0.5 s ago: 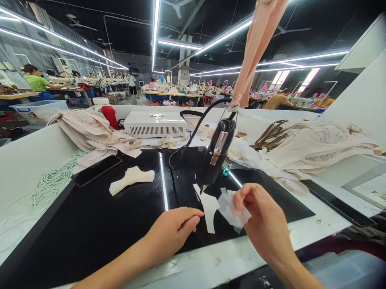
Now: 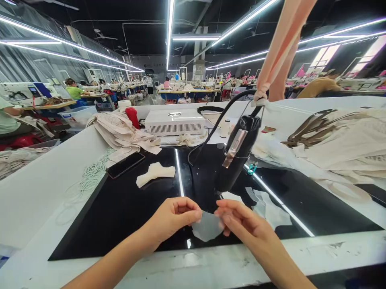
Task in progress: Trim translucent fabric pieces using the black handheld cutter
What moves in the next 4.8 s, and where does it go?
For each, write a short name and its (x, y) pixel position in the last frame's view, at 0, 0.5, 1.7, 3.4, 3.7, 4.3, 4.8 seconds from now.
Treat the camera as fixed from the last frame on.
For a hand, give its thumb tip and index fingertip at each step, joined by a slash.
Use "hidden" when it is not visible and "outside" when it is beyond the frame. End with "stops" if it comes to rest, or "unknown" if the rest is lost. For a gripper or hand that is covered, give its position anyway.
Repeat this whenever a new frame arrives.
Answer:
translucent fabric piece: (207, 226) (187, 221) (175, 213) stops
translucent fabric piece: hidden hidden hidden (284, 198) (327, 182) (288, 207) (298, 193)
left hand: (207, 215)/(200, 219) (180, 211)/(172, 213) (168, 194)/(167, 191) (264, 237)/(264, 230) (261, 235)/(264, 232) (288, 207)/(273, 209) (256, 208)/(259, 213)

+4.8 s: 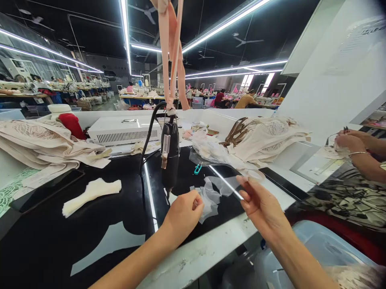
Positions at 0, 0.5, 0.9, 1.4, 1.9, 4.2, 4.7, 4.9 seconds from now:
translucent fabric piece: (224, 186) (218, 194) (190, 227) (168, 249) (153, 236) (151, 257) (142, 249) (131, 259)
left hand: (200, 207)/(201, 211) (192, 205)/(201, 200) (187, 232)/(188, 237) (164, 267)/(164, 265) (135, 233)/(131, 250) (146, 268)/(142, 263) (140, 259)/(131, 261) (139, 252)/(132, 262)
right hand: (245, 177)/(242, 179) (232, 184)/(228, 189) (195, 210)/(193, 228) (168, 234)/(175, 252) (171, 224)/(178, 244) unknown

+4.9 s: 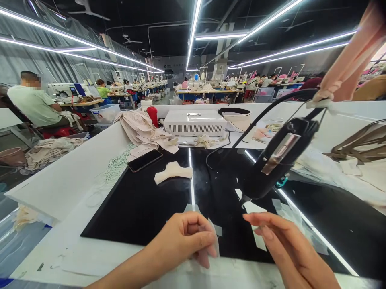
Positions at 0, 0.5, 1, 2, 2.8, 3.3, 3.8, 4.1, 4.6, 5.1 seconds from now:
black handheld cutter: (279, 158) (279, 158) (279, 158) (279, 158) (279, 158) (279, 158) (267, 164) (226, 156) (214, 156) (212, 155)
translucent fabric piece: (212, 239) (207, 232) (197, 220) (196, 222) (198, 215) (203, 225) (212, 234) stops
left hand: (226, 239)/(210, 242) (209, 220)/(202, 226) (185, 215)/(185, 223) (185, 211)/(185, 224) (194, 220)/(199, 224) (195, 224)/(199, 225) (208, 237)/(205, 232) (207, 237)/(204, 233) stops

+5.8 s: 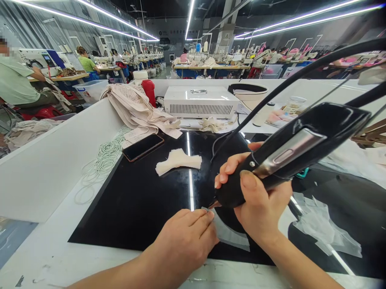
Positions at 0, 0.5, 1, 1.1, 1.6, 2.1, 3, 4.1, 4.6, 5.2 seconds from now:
black handheld cutter: (286, 153) (272, 152) (363, 178) outside outside outside outside outside outside outside
left hand: (222, 233)/(215, 229) (222, 234)/(214, 228) (228, 250)/(218, 229) (226, 248)/(218, 230) (214, 228)/(216, 224) (234, 235)/(230, 232) (242, 243)/(235, 232) (250, 258)/(240, 237) (248, 255)/(241, 237) (245, 254)/(238, 236)
right hand: (237, 167)/(248, 156) (229, 167)/(240, 146) (300, 196)/(300, 165) (322, 215)/(316, 177) (346, 233)/(340, 188) (341, 231)/(337, 188) (356, 214)/(350, 176) (337, 205)/(339, 181) (316, 199)/(323, 172) (324, 210)/(332, 180)

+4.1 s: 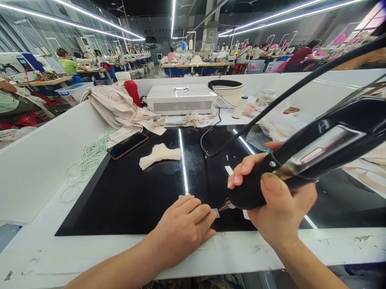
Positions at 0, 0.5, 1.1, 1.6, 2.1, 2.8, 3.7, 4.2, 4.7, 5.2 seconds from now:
black handheld cutter: (308, 153) (298, 152) (304, 161) (289, 152) (216, 147) (190, 149) (225, 130) (228, 135) stops
translucent fabric piece: (215, 213) (215, 213) (215, 213) (190, 203) (188, 207) stops
translucent fabric piece: (215, 213) (215, 213) (215, 213) (190, 203) (188, 207) stops
left hand: (221, 230)/(216, 215) (220, 228)/(216, 215) (219, 228)/(215, 215) (177, 215)/(183, 199) (170, 213)/(172, 206) (160, 203)/(169, 199) (170, 208)/(178, 209) (183, 221)/(193, 195) (182, 222)/(192, 189) (181, 222)/(192, 193)
right hand: (257, 169)/(267, 153) (248, 167)/(258, 148) (251, 174)/(264, 154) (241, 168)/(253, 146) (176, 169)/(195, 148) (159, 168)/(177, 149) (189, 155)/(208, 123) (195, 151)/(207, 143) (194, 147)/(210, 138) (196, 148)/(214, 140)

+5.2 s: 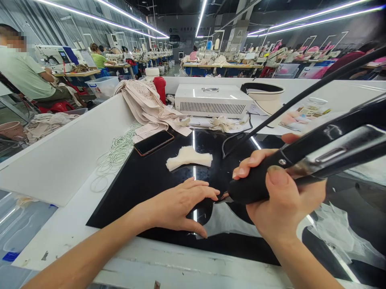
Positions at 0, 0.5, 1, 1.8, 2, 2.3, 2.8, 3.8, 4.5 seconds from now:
black handheld cutter: (317, 153) (308, 154) (335, 159) (320, 165) (320, 166) (329, 178) (332, 190) (379, 174) (330, 163)
translucent fabric piece: (223, 220) (223, 220) (223, 220) (223, 220) (223, 220) (223, 220) (223, 220) (206, 208) (206, 210)
translucent fabric piece: (223, 220) (223, 220) (223, 220) (223, 220) (223, 220) (223, 220) (223, 220) (206, 208) (206, 210)
left hand: (206, 234)/(222, 205) (209, 237)/(222, 206) (210, 238)/(220, 208) (208, 249)/(220, 212) (209, 251)/(219, 212) (209, 254)/(220, 212) (209, 256)/(222, 211) (185, 183)/(194, 189) (211, 247)/(216, 208)
right hand: (262, 162)/(281, 154) (255, 159)/(270, 151) (272, 165)/(292, 150) (262, 177)/(279, 151) (257, 177)/(279, 152) (265, 189)/(279, 158) (263, 203)/(275, 166) (293, 176)/(314, 153) (270, 172)/(281, 160)

